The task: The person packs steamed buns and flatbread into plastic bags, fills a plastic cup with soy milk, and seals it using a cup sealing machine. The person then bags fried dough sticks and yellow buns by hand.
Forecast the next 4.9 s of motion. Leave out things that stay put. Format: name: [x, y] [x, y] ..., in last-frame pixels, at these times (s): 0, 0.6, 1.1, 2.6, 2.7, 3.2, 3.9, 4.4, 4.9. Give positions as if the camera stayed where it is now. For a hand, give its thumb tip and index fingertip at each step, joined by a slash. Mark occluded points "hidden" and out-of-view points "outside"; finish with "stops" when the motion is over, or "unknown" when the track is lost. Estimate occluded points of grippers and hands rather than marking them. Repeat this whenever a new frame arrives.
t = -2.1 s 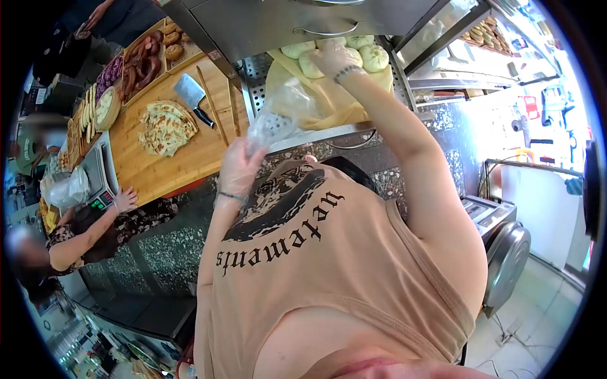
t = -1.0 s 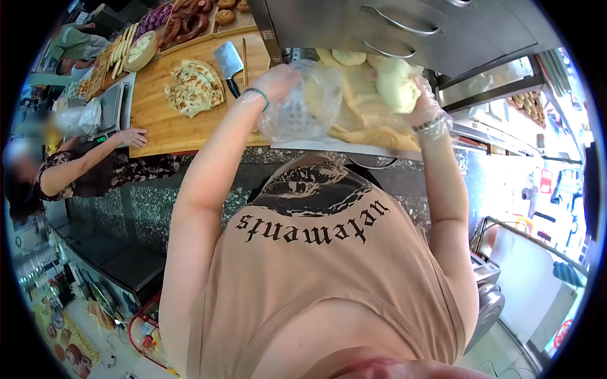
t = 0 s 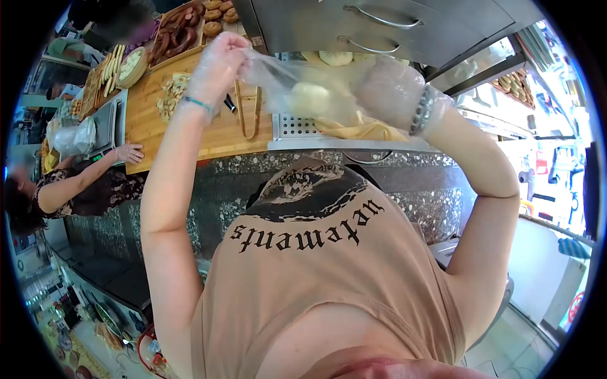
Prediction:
small clear plastic bag: [303, 90] [325, 96] [248, 83] [118, 193] [110, 188] [99, 162] [103, 152] [105, 160] [114, 144]
white steamed bun: [310, 99] [314, 117] [294, 97] [119, 194] [111, 186] [101, 166] [104, 153] [105, 160] [115, 145]
filled plastic bag with green print: [76, 138] [76, 138] [76, 138] [76, 138] [76, 138] [76, 138] [82, 136] [85, 134] [86, 127]
left hand: [249, 60]/[251, 59] [340, 60]/[352, 45] [166, 89]/[175, 74] [96, 207]/[101, 207] [90, 204]/[95, 205] [81, 159]/[84, 160] [71, 145]/[66, 134] [73, 142]/[74, 141] [67, 126]/[69, 127]
right hand: [362, 102]/[372, 97] [356, 82]/[320, 65] [391, 171]/[381, 162] [130, 152]/[130, 144] [124, 150]/[126, 141] [104, 145]/[106, 142] [101, 142]/[106, 150] [103, 144]/[108, 153] [114, 130]/[118, 138]

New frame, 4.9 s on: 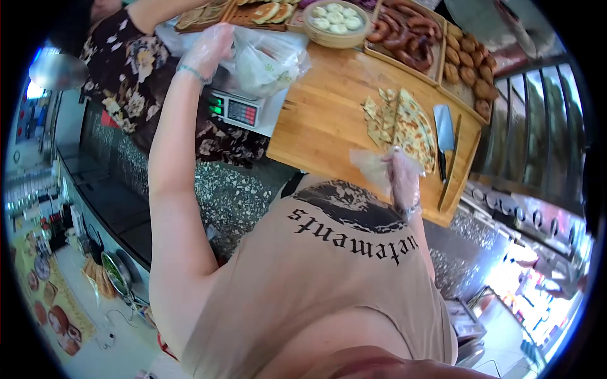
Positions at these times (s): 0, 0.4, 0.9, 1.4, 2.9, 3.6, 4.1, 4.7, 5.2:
small clear plastic bag: [376, 169] [409, 173] [423, 177] [424, 170] [411, 163] [428, 162] [414, 168] [396, 177] [385, 166]
white steamed bun: [377, 172] [410, 178] [425, 181] [426, 177] hidden hidden hidden hidden hidden
filled plastic bag with green print: [266, 63] [344, 113] [347, 124] [343, 122] stops
left hand: [233, 35]/[233, 40] [315, 100]/[316, 109] [325, 114]/[322, 112] [346, 142]/[347, 128] [388, 158]/[390, 120] [419, 156]/[435, 139] [405, 159]/[403, 154] [412, 160]/[411, 164] [375, 187]/[380, 181]
right hand: [395, 156]/[385, 165] [424, 165]/[414, 175] [436, 170]/[426, 179] [445, 163]/[431, 164] [414, 157]/[407, 157] [412, 153]/[401, 138] [420, 149]/[403, 153] [418, 155]/[421, 155] [383, 177]/[387, 171]

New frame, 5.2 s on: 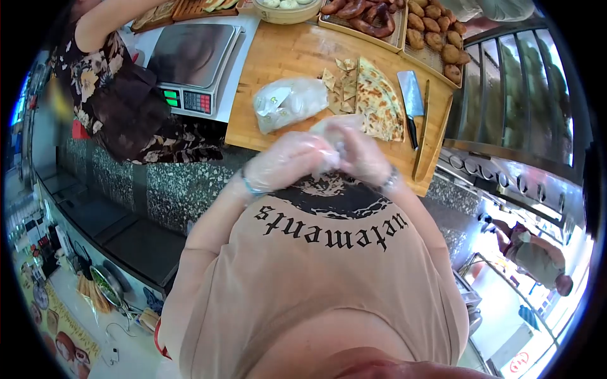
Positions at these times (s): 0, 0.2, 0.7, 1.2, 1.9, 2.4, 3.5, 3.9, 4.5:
small clear plastic bag: [332, 137] [300, 107] [228, 113] [303, 107] hidden hidden hidden hidden hidden
filled plastic bag with green print: [288, 102] [288, 102] [283, 99] [292, 109] [301, 107] [278, 91] [275, 80] stops
left hand: [318, 162]/[327, 155] [314, 149]/[307, 107] [211, 122]/[212, 116] [288, 105]/[292, 102] [280, 122]/[278, 99] [242, 98]/[241, 97] [342, 106]/[345, 91] [342, 117]/[341, 94] [126, 134]/[103, 68]
right hand: [333, 150]/[338, 143] [300, 138]/[296, 128] [304, 92]/[307, 89] [327, 102]/[323, 100] [330, 125]/[330, 118] [287, 54]/[287, 54] [312, 152]/[324, 88] [311, 158]/[311, 115] [331, 130]/[326, 115]

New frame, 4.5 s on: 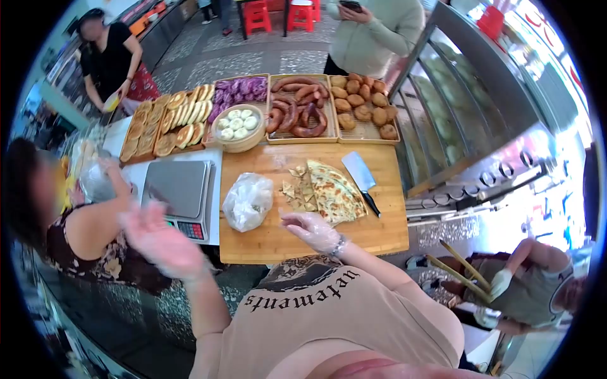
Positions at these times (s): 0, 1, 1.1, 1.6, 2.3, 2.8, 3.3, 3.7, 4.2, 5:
filled plastic bag with green print: [249, 201] [249, 201] [249, 201] [249, 201] [249, 201] [249, 201] [249, 201] [247, 202] [248, 199] [236, 106]
left hand: [165, 243]/[140, 207] [307, 233]/[312, 226] [301, 224]/[310, 221] [298, 215]/[308, 208] [289, 200]/[286, 184] [264, 173]/[266, 156] [206, 197]/[199, 189] [250, 217]/[234, 204] [234, 199]/[231, 200] [216, 140]/[202, 126]
right hand: [289, 229]/[284, 220] [289, 246]/[284, 243] [287, 245]/[284, 243] [294, 221]/[277, 205] [284, 225]/[284, 196] [271, 245]/[274, 246] [305, 234]/[304, 232] [280, 202]/[288, 177] [263, 200]/[273, 180] [275, 128]/[281, 116]

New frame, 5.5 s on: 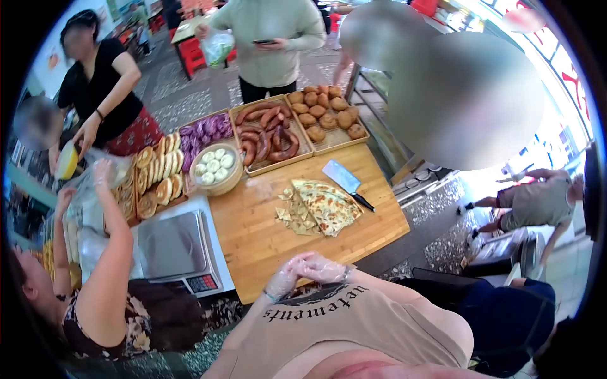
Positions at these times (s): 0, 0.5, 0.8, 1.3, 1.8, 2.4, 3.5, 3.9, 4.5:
left hand: [305, 263]/[311, 255] [347, 268]/[359, 263] [369, 286]/[387, 278] [326, 364]/[322, 356] outside outside [66, 326]/[64, 322] [65, 310]/[61, 304] [58, 298]/[58, 295]
right hand: [299, 271]/[292, 274] [349, 280]/[335, 288] [382, 300]/[367, 308] [317, 360]/[311, 361] outside outside/[125, 378] [65, 326]/[65, 322] [61, 314]/[61, 309] [60, 299]/[63, 297]

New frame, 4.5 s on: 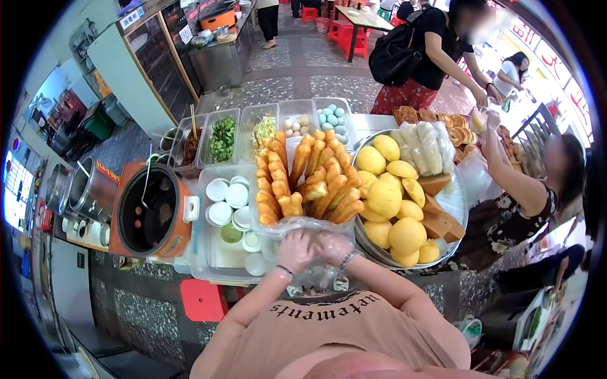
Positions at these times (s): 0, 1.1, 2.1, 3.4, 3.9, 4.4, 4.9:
left hand: [314, 245]/[308, 239] [332, 245]/[327, 248] [333, 240]/[327, 245] [334, 237]/[329, 239] stops
right hand: [314, 248]/[320, 243] [467, 235]/[466, 241] [439, 240]/[440, 241] [438, 239]/[438, 240] [439, 238]/[437, 238] stops

